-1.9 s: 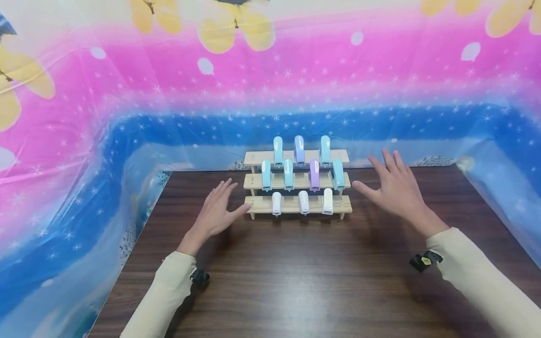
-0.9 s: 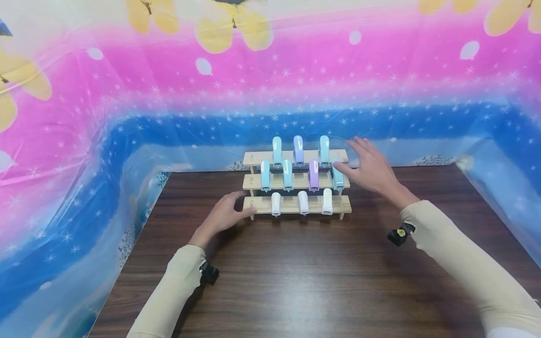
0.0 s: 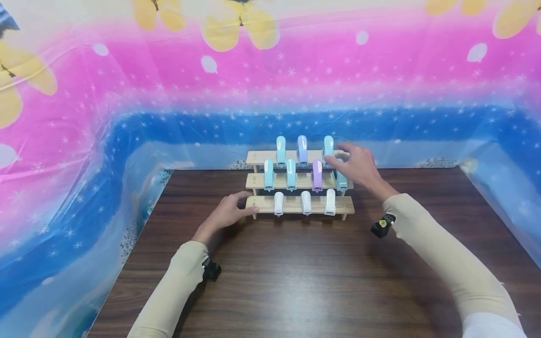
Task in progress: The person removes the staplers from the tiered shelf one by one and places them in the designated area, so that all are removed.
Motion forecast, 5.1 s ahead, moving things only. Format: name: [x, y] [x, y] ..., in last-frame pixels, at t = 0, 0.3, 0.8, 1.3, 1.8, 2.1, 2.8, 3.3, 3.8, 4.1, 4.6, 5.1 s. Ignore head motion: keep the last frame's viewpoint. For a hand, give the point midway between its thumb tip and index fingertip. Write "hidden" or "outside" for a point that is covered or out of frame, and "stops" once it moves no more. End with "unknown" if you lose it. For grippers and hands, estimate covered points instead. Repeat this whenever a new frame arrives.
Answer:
light teal mini stapler: [329, 148] [329, 148] [328, 149] [328, 149] [330, 142] [337, 135] [355, 135] [367, 142] [374, 153] [373, 162] [369, 174] [366, 183]
right hand: [321, 152] [320, 153] [318, 155] [318, 155] [320, 148] [327, 143] [345, 140] [357, 146] [362, 156] [364, 165] [360, 176] [358, 183]

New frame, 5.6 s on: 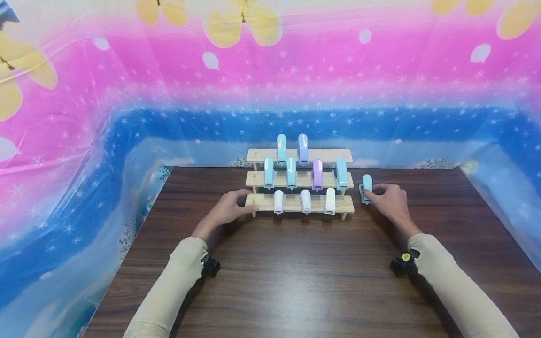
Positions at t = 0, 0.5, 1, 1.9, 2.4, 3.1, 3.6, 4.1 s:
right hand: [358, 188] [359, 188] [363, 176] [343, 154] [329, 148] [307, 150] [300, 149] [296, 151]

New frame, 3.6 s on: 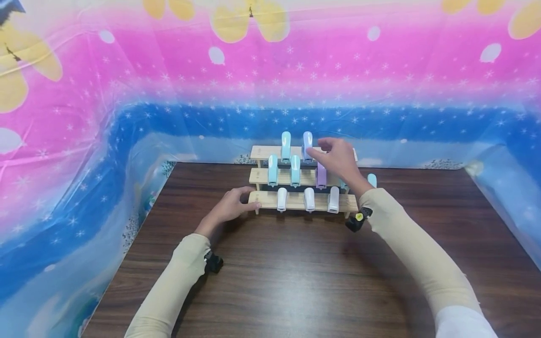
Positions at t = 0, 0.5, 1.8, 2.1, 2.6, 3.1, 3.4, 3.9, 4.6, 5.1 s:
periwinkle blue mini stapler: [308, 146] [308, 145] [308, 145] [309, 143] [317, 135] [328, 133] [339, 133] [356, 135] [374, 146] [384, 158]
right hand: [305, 147] [300, 149] [300, 151] [301, 148] [308, 142] [318, 140] [328, 139] [344, 140] [362, 149] [373, 160]

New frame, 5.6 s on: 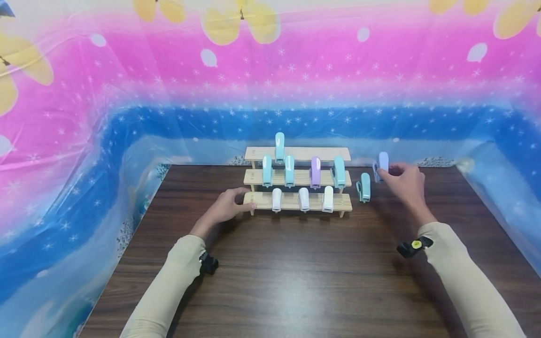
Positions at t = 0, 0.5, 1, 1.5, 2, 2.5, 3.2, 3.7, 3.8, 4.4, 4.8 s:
periwinkle blue mini stapler: [382, 166] [380, 177] [378, 183] [376, 186] stops
right hand: [373, 167] [371, 178] [370, 183] [369, 186] [369, 187] [372, 182] [372, 166] [357, 156] [353, 154] [331, 148] [314, 146]

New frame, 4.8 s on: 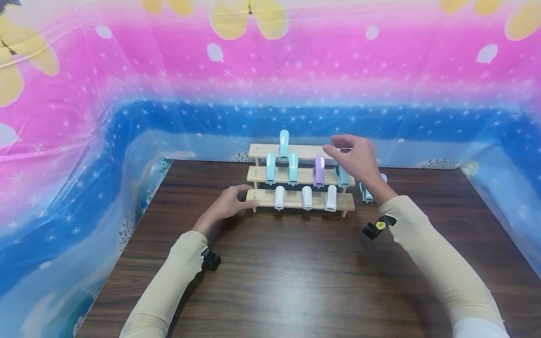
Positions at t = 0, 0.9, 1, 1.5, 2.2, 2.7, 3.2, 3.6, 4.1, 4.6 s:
light teal mini stapler: [284, 143] [284, 143] [284, 143] [285, 142] [284, 143] [284, 143] [284, 142] [286, 135] [295, 131] [305, 128]
right hand: [319, 144] [288, 145] [286, 146] [280, 146] [275, 148] [276, 148] [277, 145] [278, 139] [287, 136] [297, 133]

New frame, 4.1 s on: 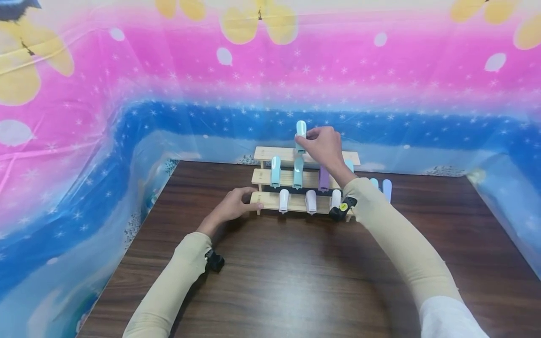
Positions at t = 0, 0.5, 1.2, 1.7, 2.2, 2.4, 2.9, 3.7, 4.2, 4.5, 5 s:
light teal mini stapler: [301, 134] [311, 132] [333, 134] [349, 140] [363, 145] [369, 148] [382, 156] [404, 171] [405, 181] [402, 188] [399, 193]
right hand: [293, 139] [303, 136] [324, 138] [338, 143] [352, 147] [358, 148] [370, 155] [394, 170] [394, 179] [393, 184] [389, 190]

